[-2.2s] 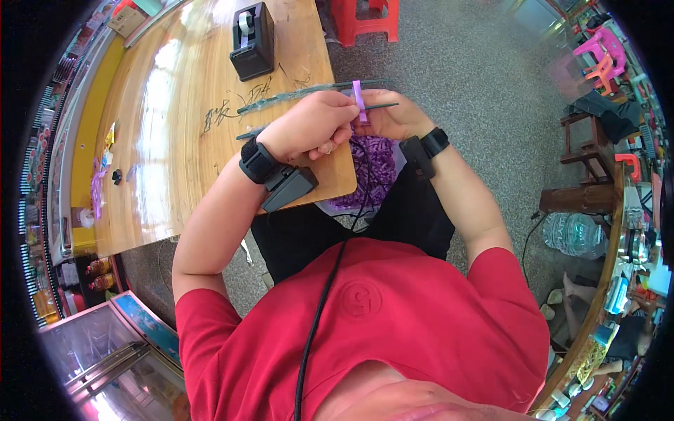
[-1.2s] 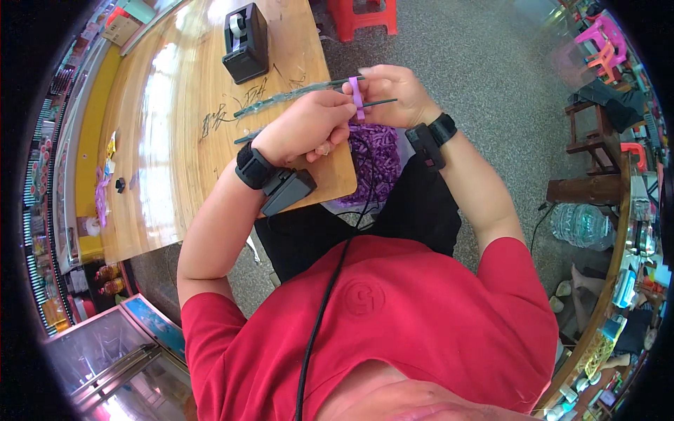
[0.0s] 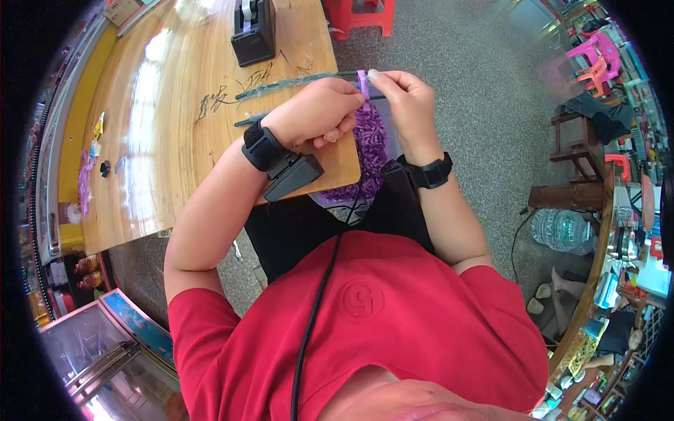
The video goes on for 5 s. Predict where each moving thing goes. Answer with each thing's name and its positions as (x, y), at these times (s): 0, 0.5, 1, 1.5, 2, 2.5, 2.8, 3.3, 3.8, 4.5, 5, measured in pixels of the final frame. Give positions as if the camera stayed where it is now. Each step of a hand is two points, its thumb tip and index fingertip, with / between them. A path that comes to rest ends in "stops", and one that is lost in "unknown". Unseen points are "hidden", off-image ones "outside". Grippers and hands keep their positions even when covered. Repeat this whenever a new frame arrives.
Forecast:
folded purple ribbon: (363, 86) (363, 91) (361, 90) (421, 111) (394, 173) hidden hidden hidden hidden hidden hidden
left hand: (363, 99)/(361, 112) (361, 99)/(359, 113) (361, 100)/(359, 115) (361, 96)/(371, 98) (368, 91)/(378, 93) (370, 81)/(378, 87) (363, 72)/(372, 78) (366, 84)/(370, 89) (370, 88)/(375, 90) (373, 76)/(376, 81) (365, 79)/(370, 83)
right hand: (371, 76)/(371, 81) (373, 80)/(363, 88) (370, 78)/(356, 87) (427, 103)/(416, 104) (399, 164)/(391, 167) (397, 161)/(389, 165) (381, 145)/(377, 154) (360, 161)/(359, 153) (369, 158)/(370, 157) (376, 127)/(377, 121) (368, 122)/(366, 116)

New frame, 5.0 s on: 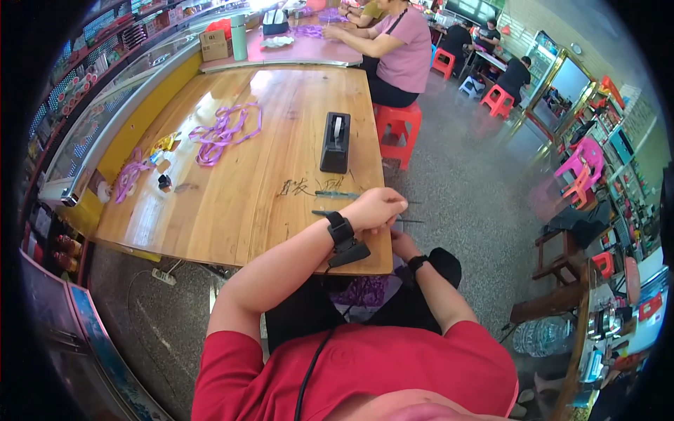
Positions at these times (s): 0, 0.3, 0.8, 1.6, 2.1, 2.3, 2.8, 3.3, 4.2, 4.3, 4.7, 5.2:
small loose bunch of purple ribbons: (221, 133) (221, 133) (251, 119) (272, 180) (256, 208) (261, 201) (266, 194) (260, 189) (257, 202) stops
large tangled bunch of purple ribbons: hidden hidden hidden hidden hidden hidden hidden hidden (235, 97) (235, 97) (235, 97) (258, 115)
left hand: (407, 205)/(406, 209) (411, 214)/(412, 212) (257, 110)/(249, 93) (269, 215)/(277, 196) (231, 199)/(235, 187) (223, 208)/(231, 200) (246, 182)/(247, 178) (244, 183)/(241, 179) (247, 145)/(237, 126) (244, 141)/(231, 120) (240, 116)/(241, 90) (221, 123)/(224, 124)
right hand: (386, 240)/(385, 235) (376, 261)/(374, 261) (383, 279)/(382, 277) (368, 278)/(366, 274) (411, 290)/(402, 285) (405, 299)/(395, 293) (402, 314)/(393, 310) (399, 313)/(388, 310) (371, 273)/(365, 275) (372, 267)/(366, 269) (373, 280)/(374, 286) (365, 264)/(360, 262)

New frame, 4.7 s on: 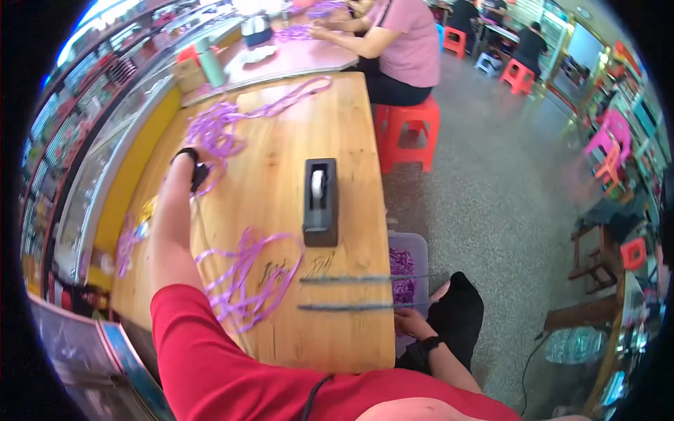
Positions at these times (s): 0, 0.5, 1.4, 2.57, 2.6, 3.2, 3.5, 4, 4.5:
large tangled bunch of purple ribbons: (214, 131) (236, 149) (257, 171) (235, 264) (233, 258) (224, 262) (228, 268) (228, 268) (245, 245)
left hand: (216, 154)/(211, 122) (194, 170)/(198, 169) (253, 197)/(249, 174) (233, 322)/(234, 301) (240, 314)/(242, 294) (239, 319)/(239, 299) (253, 335)/(252, 314) (193, 273)/(200, 256) (228, 230)/(219, 226)
right hand: (389, 316)/(390, 321) (376, 308)/(372, 304) (388, 305)/(389, 303) unknown

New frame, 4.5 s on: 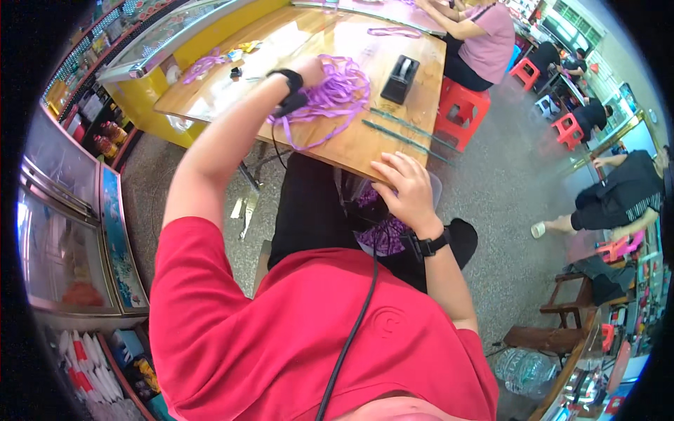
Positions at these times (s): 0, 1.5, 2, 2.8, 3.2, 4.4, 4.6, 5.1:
large tangled bunch of purple ribbons: (335, 88) (322, 104) (330, 80) (347, 78) (337, 85) stops
single purple ribbon strip: hidden hidden hidden (294, 31) (377, 22) (448, 162) (447, 162) (469, 174)
left hand: (328, 75)/(318, 73) (296, 87)/(302, 87) (286, 98)/(291, 100) outside outside (444, 149)/(451, 144) (450, 150)/(453, 145) (451, 185)/(461, 179)
right hand: (381, 188)/(379, 166) (349, 101)/(343, 89) (339, 48)/(336, 46) (365, 24)/(365, 18) outside (443, 174)/(464, 143) (446, 158)/(455, 143) (474, 162)/(473, 151)

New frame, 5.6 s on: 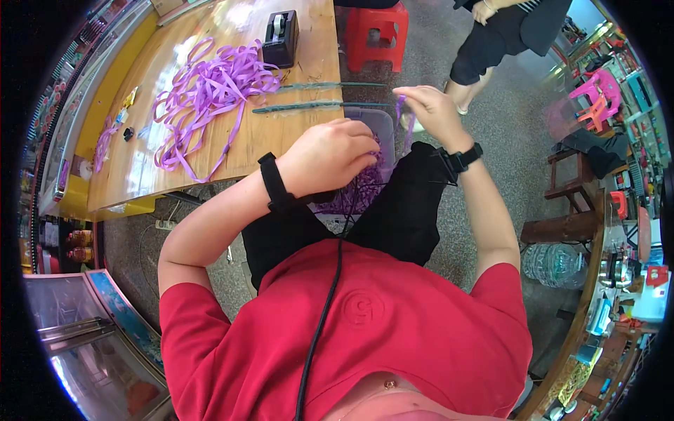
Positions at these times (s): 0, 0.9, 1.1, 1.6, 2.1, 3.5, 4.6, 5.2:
single purple ribbon strip: (403, 116) (359, 96) (357, 112) (359, 143) (360, 155) (396, 185) (413, 188) (393, 162)
left hand: (372, 159)/(375, 149) (351, 87)/(361, 84) (350, 86)/(360, 81) (347, 86)/(355, 81) (355, 199)/(358, 186) (408, 145)/(411, 130) (402, 102)/(398, 141) (379, 72)/(406, 90)
right hand: (407, 97)/(399, 88) (354, 101)/(347, 96) (349, 148)/(344, 149) (357, 201)/(359, 208) (358, 221)/(357, 228) (413, 166)/(409, 157) (469, 140)/(439, 162) (401, 116)/(380, 134)

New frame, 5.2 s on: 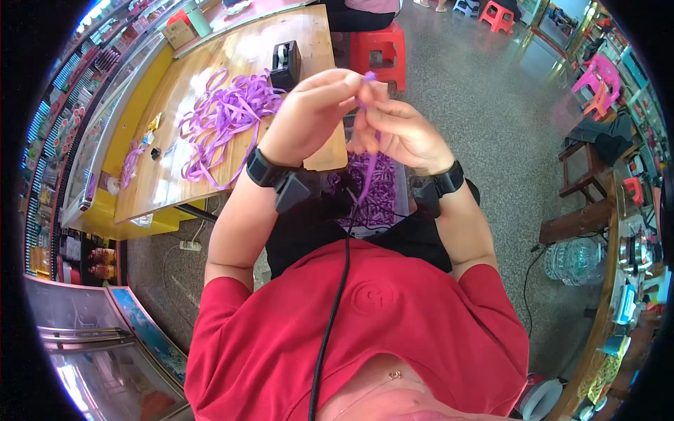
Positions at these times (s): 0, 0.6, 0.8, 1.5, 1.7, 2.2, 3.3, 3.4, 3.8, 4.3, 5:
single purple ribbon strip: (373, 147) (323, 138) (328, 143) (358, 213) (374, 208) (376, 200) (414, 175) (420, 164) (375, 89) (359, 111) (357, 116)
left hand: (347, 78)/(373, 89) (134, 148)/(134, 152) (128, 164)/(129, 171) (304, 154)/(317, 153) (356, 156)/(362, 154) (362, 163)/(362, 159) (363, 120)/(368, 117) (362, 108)/(366, 106) (355, 84)/(352, 84) (357, 99)/(354, 99) (356, 99)/(355, 98)
right hand: (375, 111)/(362, 128) (478, 155)/(476, 173) (484, 150)/(481, 167) (422, 142)/(419, 131) (394, 151)/(385, 137) (383, 160)/(379, 147) (415, 125)/(411, 121) (416, 115)/(413, 112) (386, 90)/(385, 90) (372, 114)/(368, 110) (360, 128)/(355, 133)

